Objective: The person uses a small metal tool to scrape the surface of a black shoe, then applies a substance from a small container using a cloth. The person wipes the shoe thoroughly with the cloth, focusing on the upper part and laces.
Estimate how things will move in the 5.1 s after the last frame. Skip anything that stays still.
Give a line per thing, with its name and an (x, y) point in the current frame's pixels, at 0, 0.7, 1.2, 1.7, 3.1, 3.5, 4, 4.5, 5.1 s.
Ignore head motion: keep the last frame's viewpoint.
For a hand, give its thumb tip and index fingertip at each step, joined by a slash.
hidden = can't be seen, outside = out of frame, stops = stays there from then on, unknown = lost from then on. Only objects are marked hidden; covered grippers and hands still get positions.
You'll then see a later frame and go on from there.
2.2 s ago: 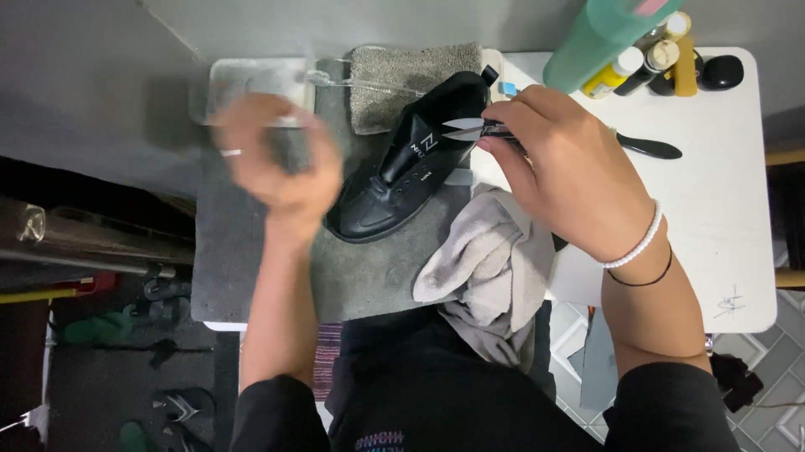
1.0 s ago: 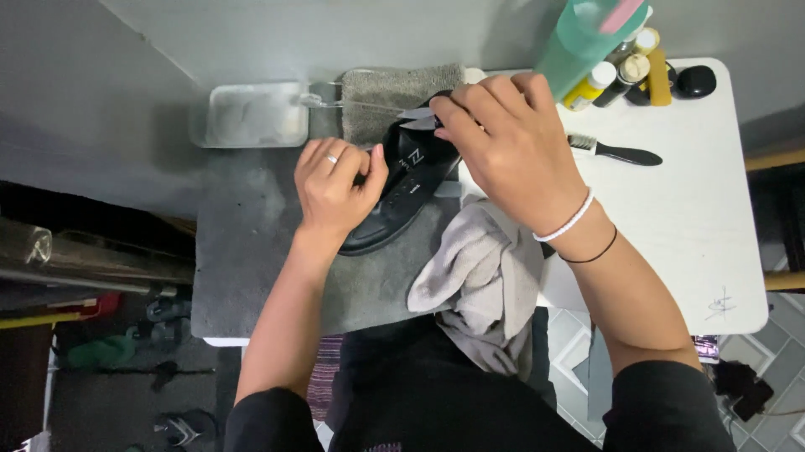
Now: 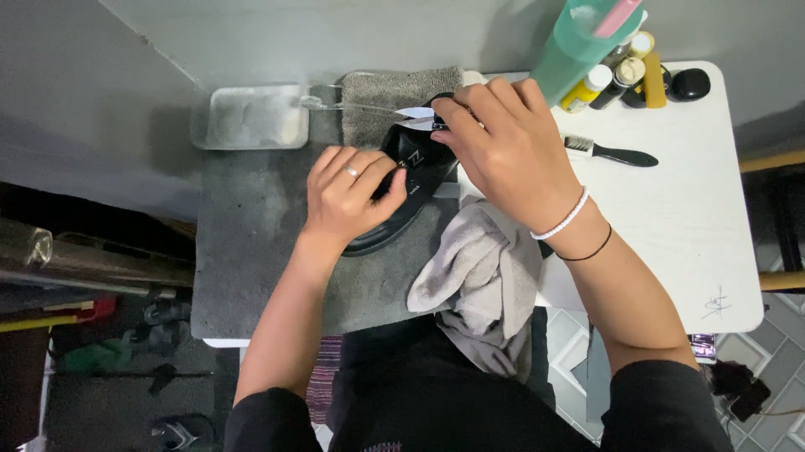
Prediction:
black shoe: (407, 176) (418, 171) (424, 167) (424, 170) (414, 176) (411, 178) (398, 182) stops
metal thread snips: (429, 119) (432, 121) (432, 118) (434, 118) (437, 121) (452, 113) (438, 134) (421, 146) (422, 147)
left hand: (401, 163)/(392, 167) (414, 176)/(404, 172) (421, 178)/(421, 146) (424, 180)/(419, 152) (396, 160)/(395, 162) (391, 151)/(396, 139) (372, 170)/(375, 153) (375, 167)/(375, 153) (375, 160)/(376, 161)
right hand: (437, 121)/(440, 106) (441, 121)/(443, 109) (440, 120)/(443, 105) (442, 120)/(446, 105) (445, 129)/(447, 110) (464, 118)/(463, 103) (448, 142)/(442, 123) (429, 151)/(419, 135) (431, 150)/(421, 135)

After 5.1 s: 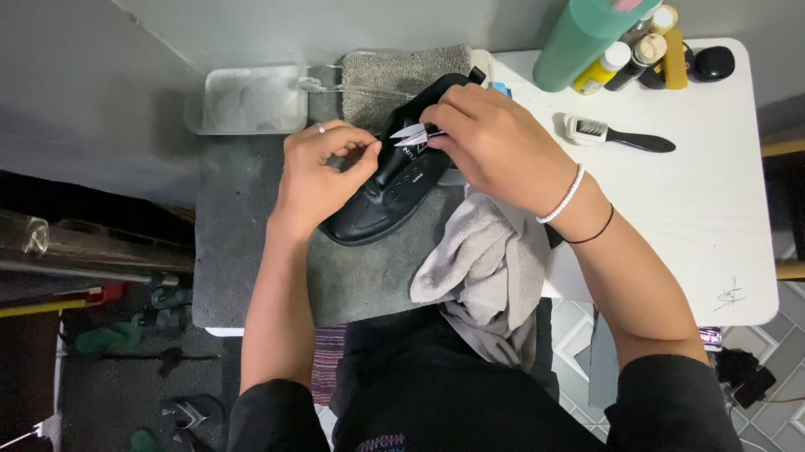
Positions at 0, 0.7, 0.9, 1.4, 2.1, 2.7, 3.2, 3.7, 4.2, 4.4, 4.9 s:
black shoe: (400, 169) (400, 169) (400, 169) (400, 169) (414, 150) (418, 152) (421, 153) (430, 155) (428, 152) stops
metal thread snips: (424, 132) (424, 132) (421, 136) (423, 133) (520, 42) (622, 143) (590, 188) stops
yellow eraser block: (675, 60) (675, 60) (675, 60) (675, 60) (675, 60) (675, 60) (675, 60) (675, 60) (675, 60) (675, 60) (718, 79)
left hand: (375, 145)/(376, 146) (374, 149)/(379, 143) (366, 149)/(372, 157) (363, 130)/(357, 143) (434, 175)/(396, 94) (430, 178)/(396, 109) (422, 168)/(398, 112) (430, 175)/(433, 145) (432, 176)/(428, 125) stops
right hand: (434, 135)/(423, 119) (434, 136)/(425, 118) (429, 138)/(423, 123) (430, 138)/(423, 120) (534, 46)/(532, 39) (623, 154)/(630, 134) (591, 200)/(599, 188) (592, 201)/(605, 184) (672, 133)/(669, 123) (689, 69)/(707, 55) (726, 91)/(740, 70)

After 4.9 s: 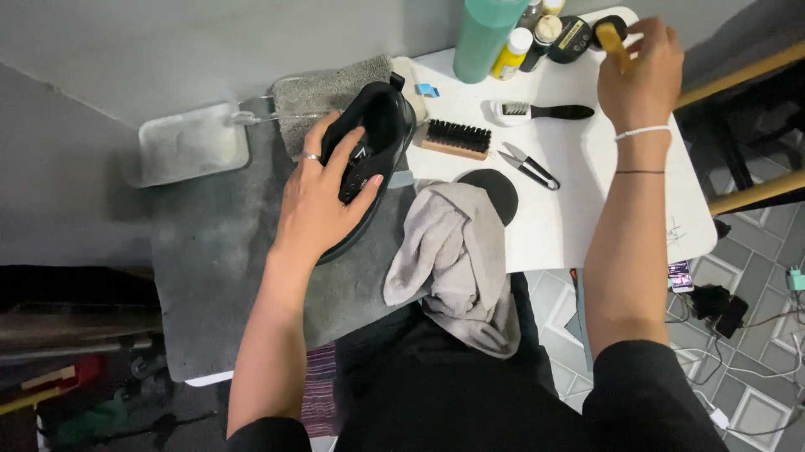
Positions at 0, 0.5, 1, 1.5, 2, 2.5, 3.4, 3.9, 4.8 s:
black shoe: (365, 161) (368, 162) (366, 160) (349, 170) stops
light grey cloth: (453, 261) (453, 261) (453, 261) (447, 246) (449, 250) outside (418, 390) (378, 372) (343, 369)
yellow eraser block: (613, 45) (605, 62) (597, 77) (590, 92) stops
small black polish jar: (567, 44) (567, 45) (601, 44) (608, 30) (598, 32) (587, 34) (552, 82) stops
round black jar lid: (570, 38) (569, 40) (604, 38) (614, 25) (604, 28) (592, 30) (552, 80) stops
wooden shoe brush: (455, 138) (455, 138) (455, 138) (455, 138) (455, 138) (455, 138) (455, 138) (455, 138) (211, 193)
dark grey work mat: (252, 246) (252, 246) (252, 246) (252, 246) (252, 246) (252, 246) (252, 246) (252, 246) (261, 270)
left hand: (376, 177)/(361, 132) (377, 178)/(365, 134) (381, 170)/(348, 138) (491, 309)/(495, 301) (487, 316)/(486, 298) outside (413, 366)/(417, 330) (463, 375)/(467, 324) (132, 253)/(169, 211)
right hand: (623, 55)/(629, 34) (548, 63)/(570, 25) (575, 47)/(629, 5) (620, 20)/outside (622, 20)/(606, 22) (607, 20)/(602, 46) (499, 185)/(509, 146) (459, 164)/(473, 108) (226, 204)/(209, 188)

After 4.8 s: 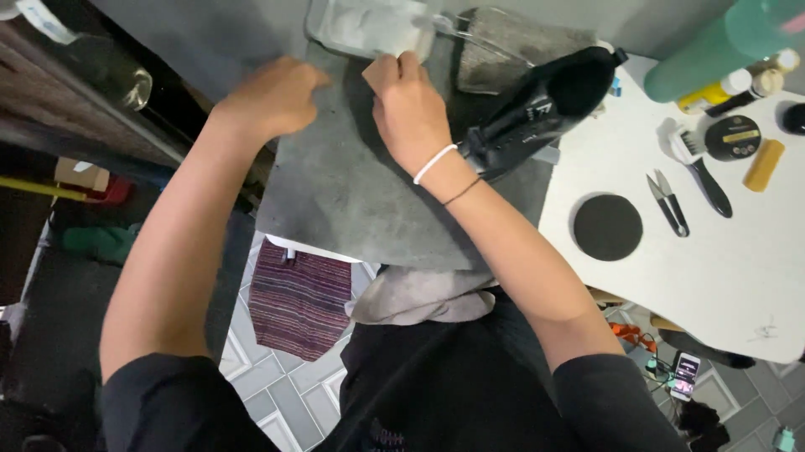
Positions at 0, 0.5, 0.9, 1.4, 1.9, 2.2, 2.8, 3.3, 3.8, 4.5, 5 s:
wooden shoe brush: (381, 80) (327, 104) (292, 127) (330, 125) (360, 105) (289, 244) (308, 226) (336, 204) (457, 113) (450, 117) (450, 121)
dark grey work mat: (371, 176) (353, 192) (381, 146) (412, 139) (369, 186) (382, 159) (388, 154) (384, 135) (391, 167) stops
left hand: (290, 98)/(331, 78) (310, 96)/(327, 97) (312, 80)/(302, 96) (298, 73)/(329, 87) (303, 104)/(327, 84) (283, 93)/(327, 78) (287, 96)/(326, 77) (277, 105)/(315, 84) (350, 164)/(345, 119) (259, 149)/(236, 133) (253, 162)/(237, 142)
right hand: (387, 97)/(387, 74) (340, 116)/(331, 101) (305, 133)/(299, 122) (341, 139)/(343, 117) (368, 119)/(378, 109) (295, 258)/(306, 250) (315, 246)/(297, 236) (328, 213)/(349, 205) (462, 102)/(463, 92) (451, 109)/(459, 93) (451, 116)/(458, 99)

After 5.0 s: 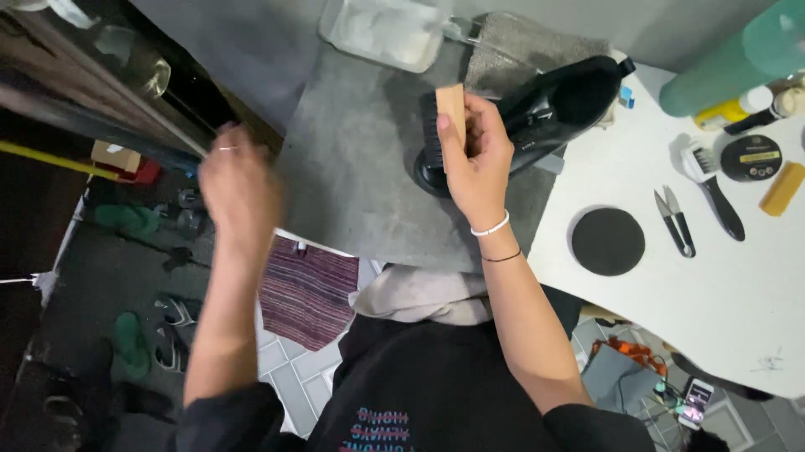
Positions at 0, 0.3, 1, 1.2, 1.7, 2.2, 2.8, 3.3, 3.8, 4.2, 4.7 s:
light grey cloth: (421, 296) (421, 296) (421, 296) (421, 296) (421, 296) (455, 291) (492, 309) (482, 307) stops
small black polish jar: (748, 159) (748, 159) (748, 159) (748, 159) (748, 159) (748, 159) (748, 159) (738, 203) (609, 226) stops
round black jar lid: (752, 157) (752, 157) (752, 157) (752, 157) (752, 157) (752, 157) (752, 157) (749, 205) (618, 234) stops
wooden shoe brush: (444, 123) (442, 126) (442, 126) (457, 127) (683, 123) (655, 114) stops
left hand: (256, 151)/(242, 131) (373, 257)/(359, 175) (248, 173)/(250, 177) (362, 211)/(345, 169) (383, 254)/(379, 260) (448, 303)/(429, 275) (455, 329)/(450, 295) (669, 216)/(670, 200) (634, 189)/(581, 226) (641, 186)/(592, 234) (629, 193)/(587, 225)
right hand: (444, 118)/(455, 102) (443, 119)/(451, 106) (441, 120)/(452, 102) (458, 115)/(477, 97) (681, 149)/(714, 135) (665, 198)/(695, 187) (774, 172)/outside (717, 216)/(784, 198) (597, 234)/(663, 206) (590, 250)/(638, 212) (593, 239)/(658, 212)

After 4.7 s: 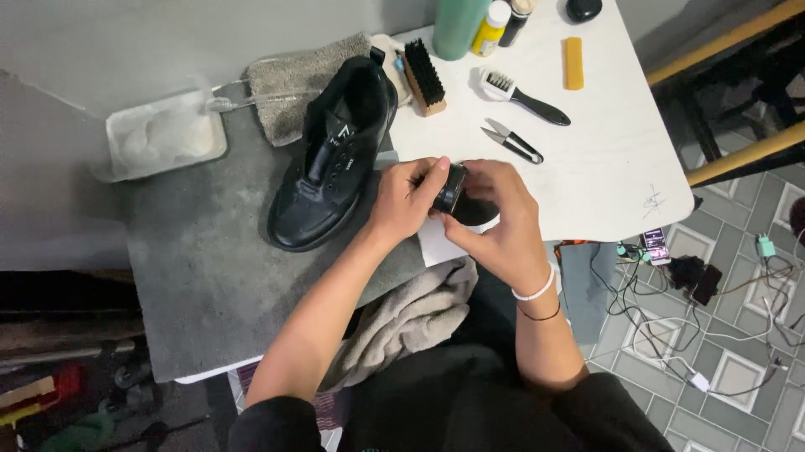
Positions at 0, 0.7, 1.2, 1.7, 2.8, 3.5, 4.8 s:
black shoe: (331, 153) (331, 153) (331, 153) (331, 153) (331, 153) (347, 131) (339, 149)
small black polish jar: (445, 187) (447, 187) (440, 174) (443, 148) (466, 175) (457, 183) (457, 183)
round black jar lid: (457, 190) (459, 190) (560, 163) (579, 173) stops
round black sponge pad: (475, 207) (475, 207) (475, 207) (475, 207) (560, 179) (464, 191) (493, 157)
left hand: (444, 155)/(438, 197) (445, 158)/(435, 200) (427, 138)/(451, 188) (421, 142)/(443, 126) (467, 205)/(456, 135) (391, 116)/(371, 113) (363, 123)/(347, 117)
right hand: (438, 214)/(467, 163) (446, 212)/(484, 154) (537, 178)/(581, 148) (580, 190)/(634, 161) (555, 187)/(565, 168) (494, 198)/(462, 179) (493, 147)/(476, 149)

